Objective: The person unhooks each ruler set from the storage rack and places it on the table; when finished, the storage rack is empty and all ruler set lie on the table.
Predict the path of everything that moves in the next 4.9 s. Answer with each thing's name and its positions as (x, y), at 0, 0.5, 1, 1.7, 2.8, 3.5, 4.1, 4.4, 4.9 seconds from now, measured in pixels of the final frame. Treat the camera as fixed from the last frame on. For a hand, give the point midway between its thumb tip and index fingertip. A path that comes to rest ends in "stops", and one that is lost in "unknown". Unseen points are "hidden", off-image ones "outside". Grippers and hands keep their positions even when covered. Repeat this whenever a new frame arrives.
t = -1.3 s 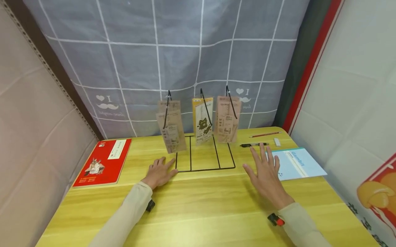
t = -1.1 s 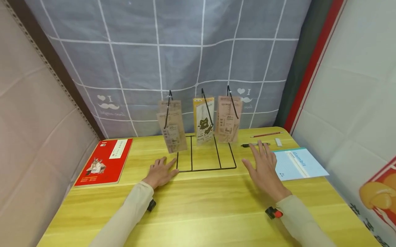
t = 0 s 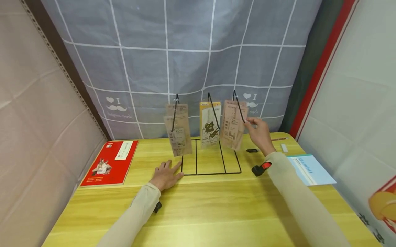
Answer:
pink ruler set: (234, 127) (237, 135) (241, 147) (246, 155) (275, 197) (273, 204) (275, 207) stops
right hand: (246, 121) (248, 125) (253, 135) (258, 143) (282, 178) (280, 188) (280, 191) (282, 191) (271, 156)

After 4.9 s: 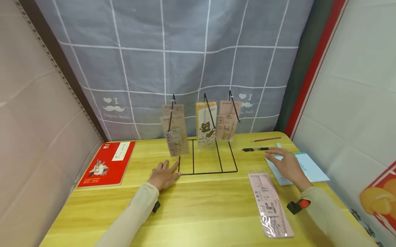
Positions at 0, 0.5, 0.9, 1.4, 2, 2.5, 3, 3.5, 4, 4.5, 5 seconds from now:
pink ruler set: (228, 121) (228, 121) (228, 121) (227, 119) (231, 125) (231, 132) (233, 138) (236, 145) (237, 151) (242, 166) (243, 185)
right hand: (266, 154) (248, 126) (240, 117) (236, 116) (240, 120) (240, 126) (242, 132) (245, 138) (246, 145) (250, 158) (250, 177)

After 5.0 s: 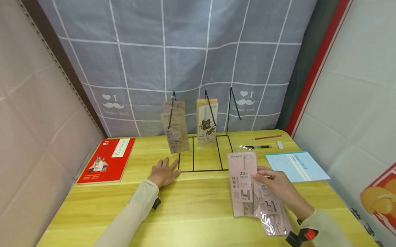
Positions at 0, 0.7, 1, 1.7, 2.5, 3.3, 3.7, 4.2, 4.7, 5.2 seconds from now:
pink ruler set: (244, 184) (241, 202) stops
white cat ruler set: (207, 125) (207, 125) (207, 125) (207, 125) (207, 125) (207, 125) (207, 125) (208, 125) (210, 129) (211, 136)
right hand: (251, 175) (248, 192) (249, 193) (248, 192) (243, 162) (225, 120) (217, 118) (217, 117) (218, 121) (219, 128)

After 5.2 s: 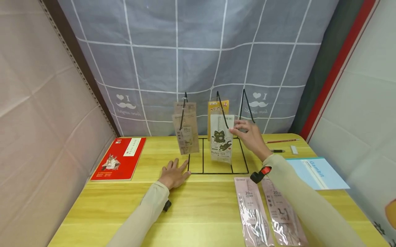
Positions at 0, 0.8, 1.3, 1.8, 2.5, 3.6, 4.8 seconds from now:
white cat ruler set: (222, 139) (225, 150) (226, 157) (227, 166) (223, 193) (227, 213) (226, 213)
right hand: (230, 131) (234, 140) (236, 148) (238, 159) (233, 182) (232, 196) (228, 177)

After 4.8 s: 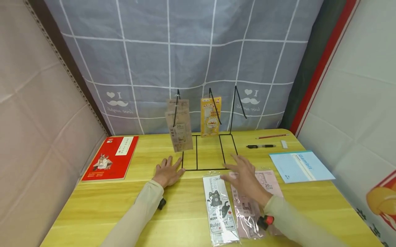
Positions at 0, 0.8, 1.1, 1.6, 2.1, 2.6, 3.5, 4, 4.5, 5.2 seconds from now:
orange duck ruler set: (211, 117) (211, 117) (211, 117) (212, 116) (212, 122) (213, 128) (215, 145) (217, 152) (218, 161) (197, 194)
right hand: (222, 173) (227, 115) (222, 110) (218, 110) (219, 113) (221, 119) (224, 135) (227, 142) (228, 152) (205, 184)

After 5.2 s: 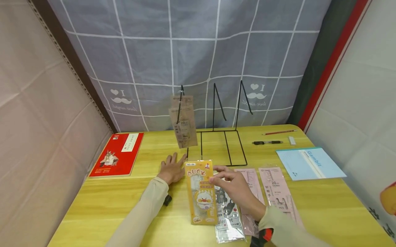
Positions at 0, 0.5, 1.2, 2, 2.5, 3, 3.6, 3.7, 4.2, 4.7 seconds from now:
orange duck ruler set: (201, 192) (197, 201) (195, 213) stops
right hand: (209, 182) (205, 188) (203, 199) (222, 167) (247, 153) (245, 155) stops

